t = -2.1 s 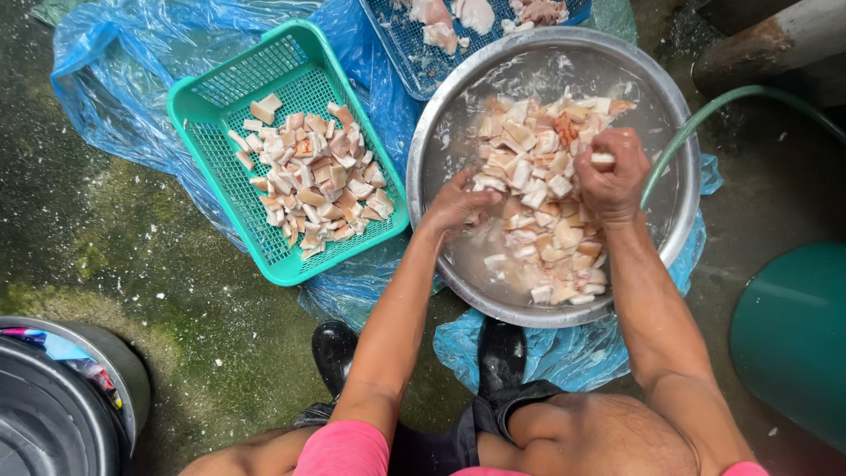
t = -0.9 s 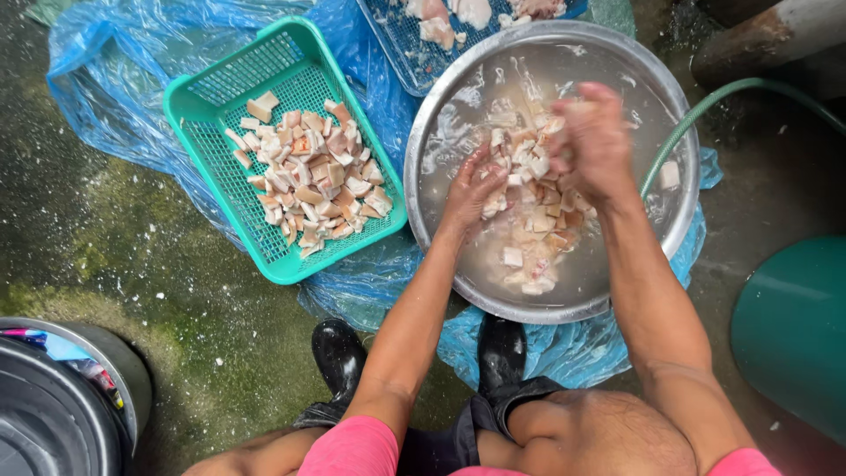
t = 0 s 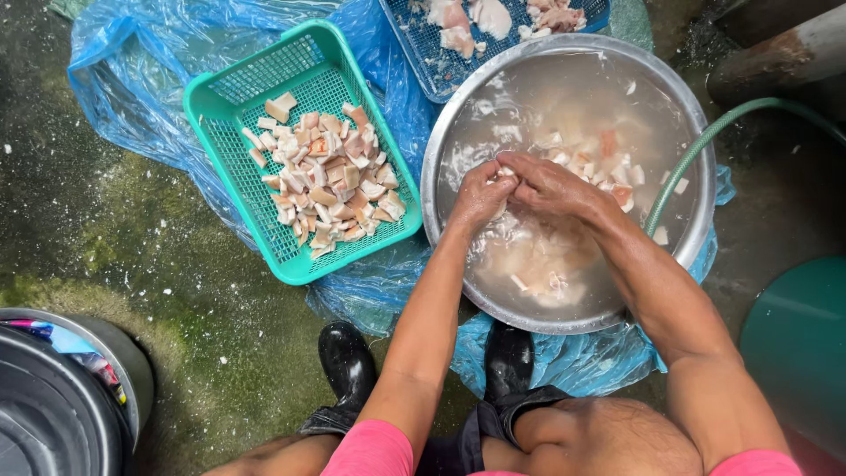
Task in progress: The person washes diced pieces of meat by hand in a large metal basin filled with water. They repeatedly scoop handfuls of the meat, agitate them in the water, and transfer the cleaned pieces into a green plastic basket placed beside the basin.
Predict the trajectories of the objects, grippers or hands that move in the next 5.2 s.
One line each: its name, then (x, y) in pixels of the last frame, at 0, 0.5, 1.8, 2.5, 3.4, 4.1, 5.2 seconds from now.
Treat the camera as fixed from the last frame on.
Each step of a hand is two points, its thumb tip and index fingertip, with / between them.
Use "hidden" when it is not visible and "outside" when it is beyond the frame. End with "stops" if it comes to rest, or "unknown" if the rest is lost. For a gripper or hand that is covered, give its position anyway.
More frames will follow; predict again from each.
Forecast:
diced meat pieces: (562, 212) (560, 211) (574, 183) (574, 183) (581, 174) (592, 161) (568, 179)
handful of diced meat: (505, 178) (500, 196) (435, 128) (336, 163) hidden hidden hidden
left hand: (513, 179)/(516, 173) (503, 165)/(508, 172) (420, 135)/(447, 130) (340, 172)/(323, 159) (535, 215)/(523, 181) (534, 226)/(521, 209) (500, 152)/(489, 113)
right hand: (520, 189)/(502, 157) (511, 167)/(512, 155) (450, 134)/(443, 116) (347, 160)/(333, 145) (621, 172)/(663, 169) (615, 153)/(625, 140) (637, 97)/(643, 73)

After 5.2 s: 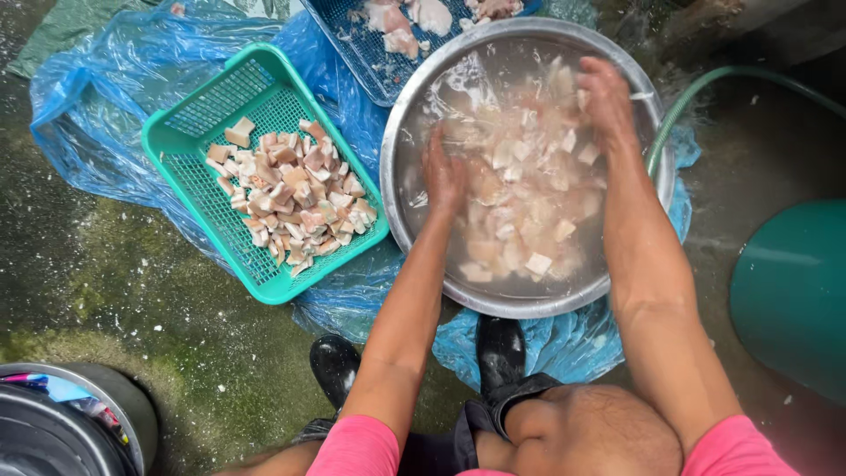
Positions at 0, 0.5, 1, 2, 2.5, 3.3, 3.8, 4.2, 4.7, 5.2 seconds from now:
diced meat pieces: (522, 178) (529, 206) (523, 215) (507, 221) (535, 174) (419, 218) (419, 218) (482, 177) (507, 206) (499, 209)
handful of diced meat: hidden hidden hidden hidden (427, 147) (257, 199) hidden hidden hidden hidden
left hand: (455, 159)/(437, 123) (471, 151)/(462, 144) (465, 170)/(457, 169) (411, 160)/(431, 141) (409, 157)/(440, 142) (274, 205)/(245, 200) (464, 215)/(428, 156) (503, 210)/(466, 168) (472, 190)/(461, 179) (484, 197)/(470, 171)
right hand: (580, 87)/(584, 62) (523, 125)/(534, 103) (495, 156)/(509, 113) (438, 144)/(463, 125) (417, 158)/(424, 128) (279, 209)/(253, 188) (469, 189)/(491, 117) (488, 197)/(501, 137) (500, 177)/(521, 143) (503, 163)/(511, 158)

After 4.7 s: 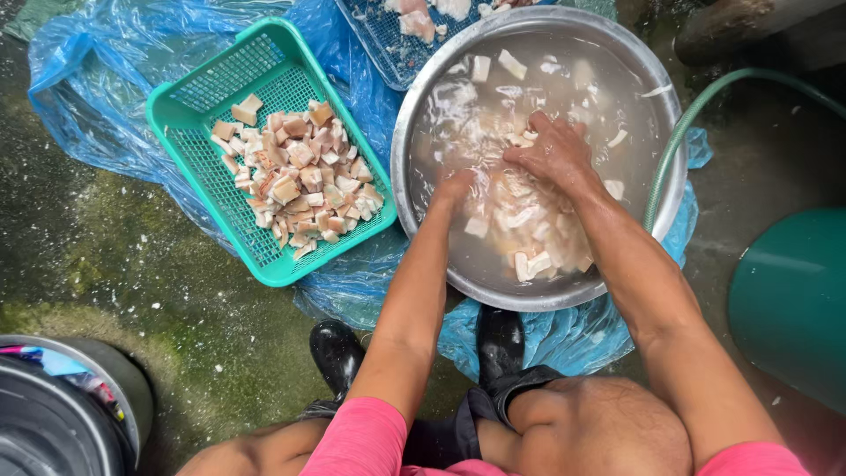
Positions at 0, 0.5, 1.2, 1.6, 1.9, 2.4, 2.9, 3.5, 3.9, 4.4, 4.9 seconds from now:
diced meat pieces: (518, 192) (513, 194) (513, 201) (520, 203) (539, 196) (531, 202) (513, 197) (513, 197) (513, 197) (513, 197) (510, 177)
handful of diced meat: hidden hidden hidden hidden hidden hidden (532, 77) (316, 150) (196, 181) hidden hidden
left hand: (476, 178)/(464, 167) (493, 183)/(477, 157) (479, 165)/(469, 168) (470, 142)/(452, 139) (513, 116)/(470, 71) (538, 48)/(514, 73) (525, 76)/(526, 65) (290, 162)/(304, 145) (191, 195)/(183, 179) (446, 185)/(423, 138) (493, 182)/(429, 116)
right hand: (509, 164)/(531, 131) (513, 150)/(520, 145) (492, 156)/(494, 146) (561, 78)/(564, 59) (600, 77)/(615, 59) (591, 62)/(574, 53) (545, 80)/(539, 72) (327, 141)/(319, 139) (205, 183)/(198, 180) (461, 141)/(487, 82) (499, 193)/(543, 122)

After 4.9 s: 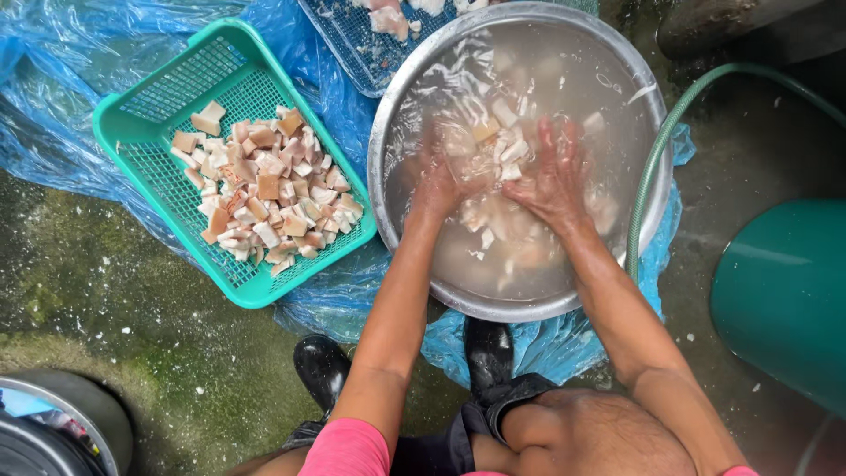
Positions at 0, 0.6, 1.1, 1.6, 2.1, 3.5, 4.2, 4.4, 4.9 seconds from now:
diced meat pieces: (509, 178) (503, 177) (541, 176) (542, 181) (520, 189) (456, 213) (531, 180) (536, 169) (534, 172)
handful of diced meat: hidden hidden hidden hidden (480, 103) (253, 198) hidden hidden hidden
left hand: (492, 183)/(424, 115) (461, 170)/(431, 122) (477, 154)/(433, 134) (468, 122)/(449, 120) (504, 123)/(458, 76) (277, 218)/(243, 191) (490, 188)/(473, 159) (480, 169)/(457, 155) (468, 134)/(415, 134)
right hand: (496, 193)/(541, 121) (493, 147)/(500, 121) (603, 90)/(602, 66) (528, 48)/(551, 43) (476, 94)/(487, 95) (256, 189)/(233, 176) (493, 220)/(522, 147) (490, 207)/(516, 153) (596, 81)/(624, 64)

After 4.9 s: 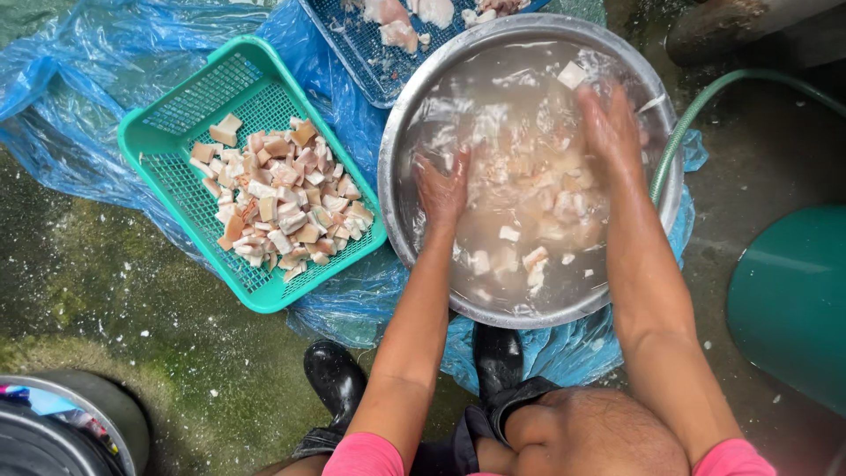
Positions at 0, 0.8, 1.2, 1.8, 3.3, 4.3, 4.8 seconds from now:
diced meat pieces: (529, 185) (521, 189) (501, 199) (549, 192) (549, 192) (536, 203) (551, 214)
handful of diced meat: hidden hidden (445, 140) (456, 158) hidden hidden hidden
left hand: (465, 150)/(414, 151) (424, 120)/(435, 124) (424, 105)/(445, 104) (430, 149)/(448, 120) (480, 221)/(452, 174) (465, 203)/(446, 197) (471, 213)/(456, 207)
right hand: (584, 98)/(613, 81) (470, 92)/(470, 88) (434, 113)/(437, 126) (443, 158)/(433, 141) (480, 242)/(509, 175) (474, 236)/(502, 192) (483, 214)/(486, 205)

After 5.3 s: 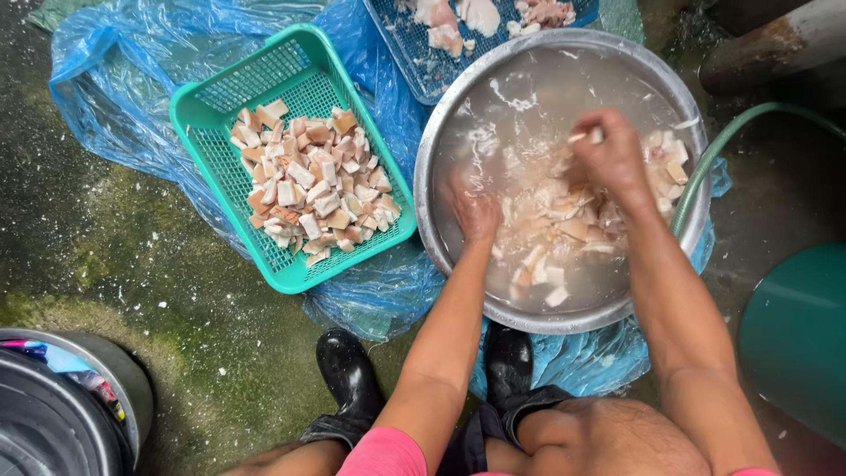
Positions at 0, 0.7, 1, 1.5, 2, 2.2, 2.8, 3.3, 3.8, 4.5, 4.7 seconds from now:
diced meat pieces: (568, 205) (573, 200) (596, 193) (596, 169) (596, 169) (596, 169) (596, 169) (596, 169) (563, 147) (551, 166) (551, 167)
handful of diced meat: hidden hidden (486, 137) (525, 168) (465, 165) (353, 163) (191, 183) hidden hidden hidden hidden
left hand: (481, 193)/(456, 166) (463, 112)/(469, 116) (465, 113)/(482, 114) (518, 164)/(521, 152) (466, 164)/(458, 145) (352, 158)/(339, 138) (202, 177)/(170, 167) (374, 189)/(320, 155) (531, 221)/(485, 171) (512, 226)/(496, 211) (514, 219)/(504, 208)
right hand: (576, 147)/(578, 129) (503, 94)/(514, 89) (488, 111)/(480, 106) (536, 161)/(531, 142) (478, 160)/(470, 136) (367, 151)/(354, 129) (215, 171)/(195, 166) (450, 186)/(458, 138) (529, 235)/(536, 184) (583, 97)/(608, 88) (581, 105)/(597, 93)

